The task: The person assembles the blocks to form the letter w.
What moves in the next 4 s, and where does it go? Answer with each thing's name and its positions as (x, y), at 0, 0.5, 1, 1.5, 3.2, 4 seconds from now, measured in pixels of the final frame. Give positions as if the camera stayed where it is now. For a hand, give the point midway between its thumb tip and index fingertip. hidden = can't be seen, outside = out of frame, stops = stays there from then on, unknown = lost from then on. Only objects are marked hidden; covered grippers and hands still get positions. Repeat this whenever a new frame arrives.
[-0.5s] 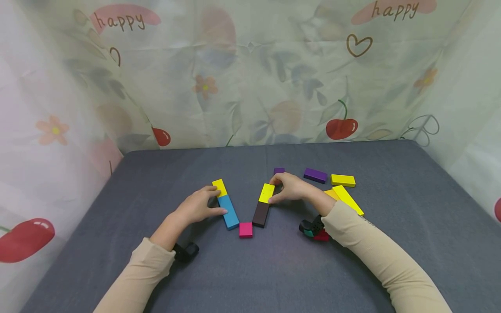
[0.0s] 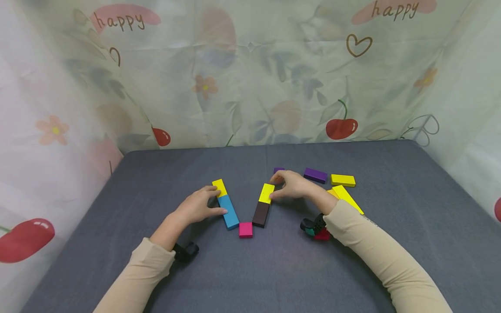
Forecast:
small purple square block: (279, 170) (279, 170) (279, 173) (279, 174) (280, 180) (279, 182)
right hand: (270, 188) (281, 171) (281, 171) (280, 172) (281, 180) (281, 182)

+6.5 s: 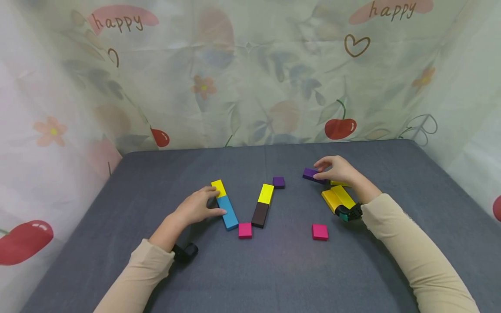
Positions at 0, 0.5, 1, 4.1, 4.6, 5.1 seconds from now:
purple rectangular block: (314, 176) (314, 175) (313, 175) (298, 191) (297, 193) (296, 194)
right hand: (312, 172) (313, 174) (313, 175) (299, 188) (297, 190) (294, 192)

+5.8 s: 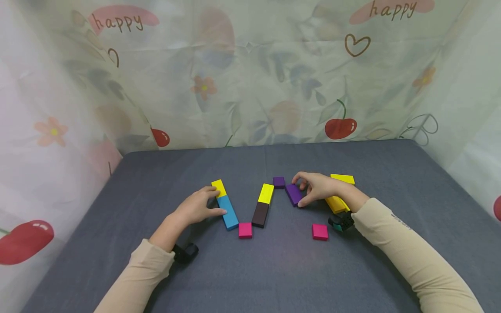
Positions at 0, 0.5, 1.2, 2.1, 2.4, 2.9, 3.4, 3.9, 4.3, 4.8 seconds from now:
right hand: (294, 193) (294, 192) (294, 192) (295, 192) (295, 192) (295, 192) (296, 192) (303, 188) (314, 187) (326, 196)

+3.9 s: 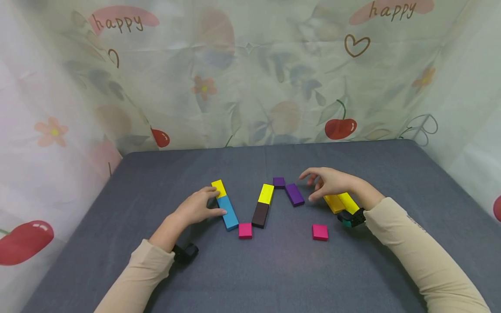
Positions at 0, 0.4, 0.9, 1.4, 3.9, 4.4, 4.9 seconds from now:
orange rectangular block: (333, 203) (333, 203) (333, 203) (333, 201) (313, 211) (309, 213) (306, 214)
right hand: (303, 188) (314, 188) (326, 196) (327, 201) (308, 210) (304, 213) (300, 213)

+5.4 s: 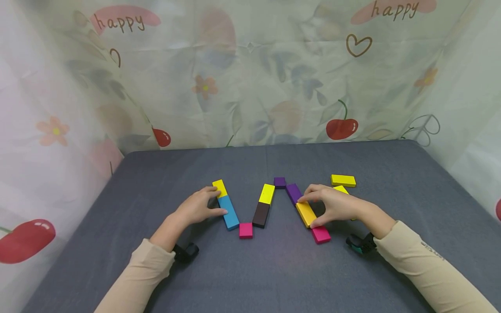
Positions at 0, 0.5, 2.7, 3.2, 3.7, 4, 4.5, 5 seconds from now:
right hand: (300, 213) (305, 211) (306, 211) (310, 210) (319, 219) (322, 226) (322, 230) (321, 231)

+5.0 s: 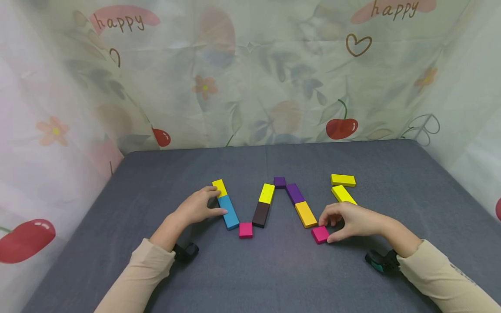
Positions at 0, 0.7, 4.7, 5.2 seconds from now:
right hand: (321, 231) (326, 229) (328, 222) (343, 202)

